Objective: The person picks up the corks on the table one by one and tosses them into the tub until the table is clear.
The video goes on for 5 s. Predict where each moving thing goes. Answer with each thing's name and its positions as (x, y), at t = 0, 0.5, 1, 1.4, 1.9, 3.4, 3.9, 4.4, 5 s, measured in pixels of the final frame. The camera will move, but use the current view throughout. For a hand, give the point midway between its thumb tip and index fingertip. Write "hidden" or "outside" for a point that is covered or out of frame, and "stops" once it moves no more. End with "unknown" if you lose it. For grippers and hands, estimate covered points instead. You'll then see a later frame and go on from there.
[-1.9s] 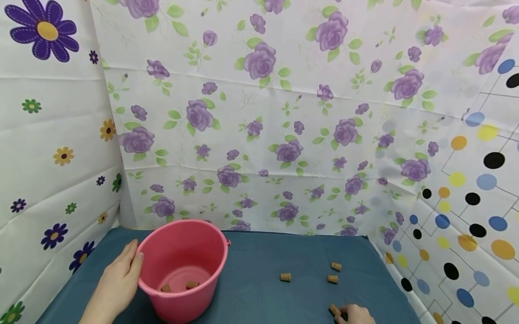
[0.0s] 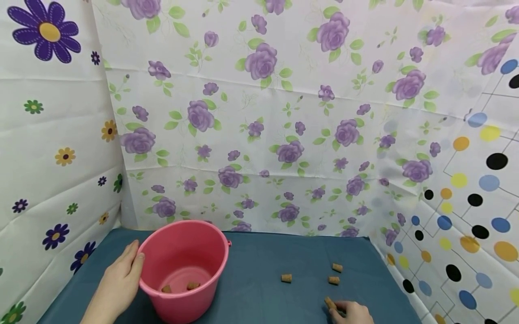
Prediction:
brown cork: (330, 303) (325, 299) (313, 286) (300, 275) (281, 264) (251, 250) (238, 243) (226, 239) (213, 234)
right hand: (326, 308) (322, 302) (307, 289) (297, 276) (278, 264) (252, 250) (240, 243) (229, 240) (217, 236)

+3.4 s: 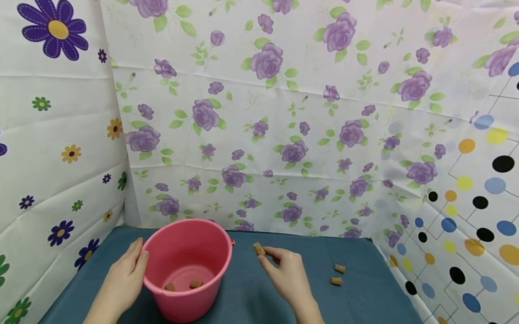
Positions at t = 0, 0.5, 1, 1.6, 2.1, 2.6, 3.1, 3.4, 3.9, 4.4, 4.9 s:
brown cork: (259, 249) (247, 242) (236, 239) (224, 234) (208, 236) (198, 237) (196, 235) (196, 236) (187, 273) stops
right hand: (255, 250) (244, 242) (233, 239) (221, 235) (205, 237) (196, 238) stops

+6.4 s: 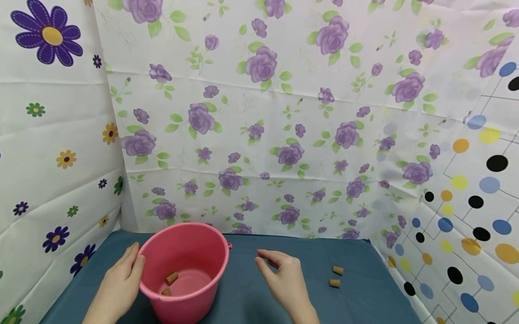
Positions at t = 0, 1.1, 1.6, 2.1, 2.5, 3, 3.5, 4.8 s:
right hand: (252, 251) (276, 260) (279, 271) (280, 276) (280, 278) (282, 278) stops

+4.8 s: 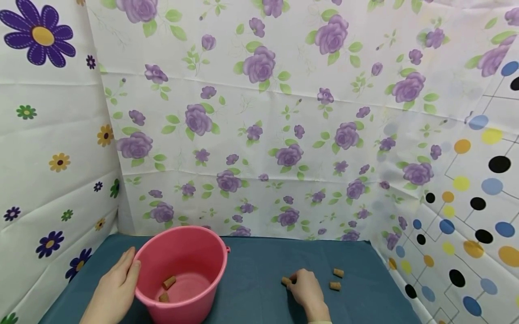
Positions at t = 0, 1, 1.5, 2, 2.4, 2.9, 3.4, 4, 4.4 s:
brown cork: (286, 282) (290, 276) (292, 272) (291, 269) (291, 266) (289, 262) (276, 257) (241, 246) (228, 249)
right hand: (285, 282) (288, 277) (289, 273) (288, 269) (288, 265) (285, 261) (273, 256) (239, 243) (227, 245)

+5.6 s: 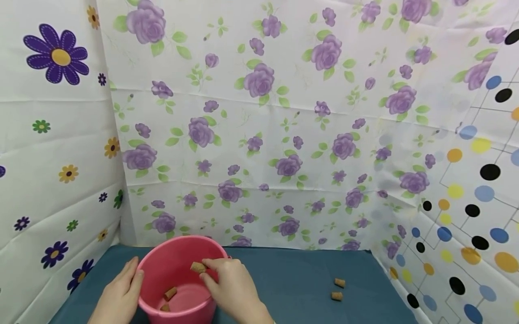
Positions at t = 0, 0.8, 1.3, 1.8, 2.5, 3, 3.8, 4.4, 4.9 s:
brown cork: (198, 267) (193, 270) (193, 271) (192, 272) (187, 289) stops
right hand: (198, 266) (194, 269) (194, 271) (193, 273) (193, 269) (196, 267) (217, 263) (259, 259) (278, 269)

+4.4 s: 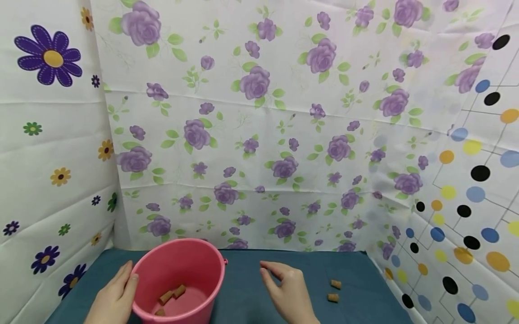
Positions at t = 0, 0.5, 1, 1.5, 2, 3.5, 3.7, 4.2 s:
right hand: (255, 261) (275, 271) (291, 279) (318, 288) (331, 295) (331, 300) stops

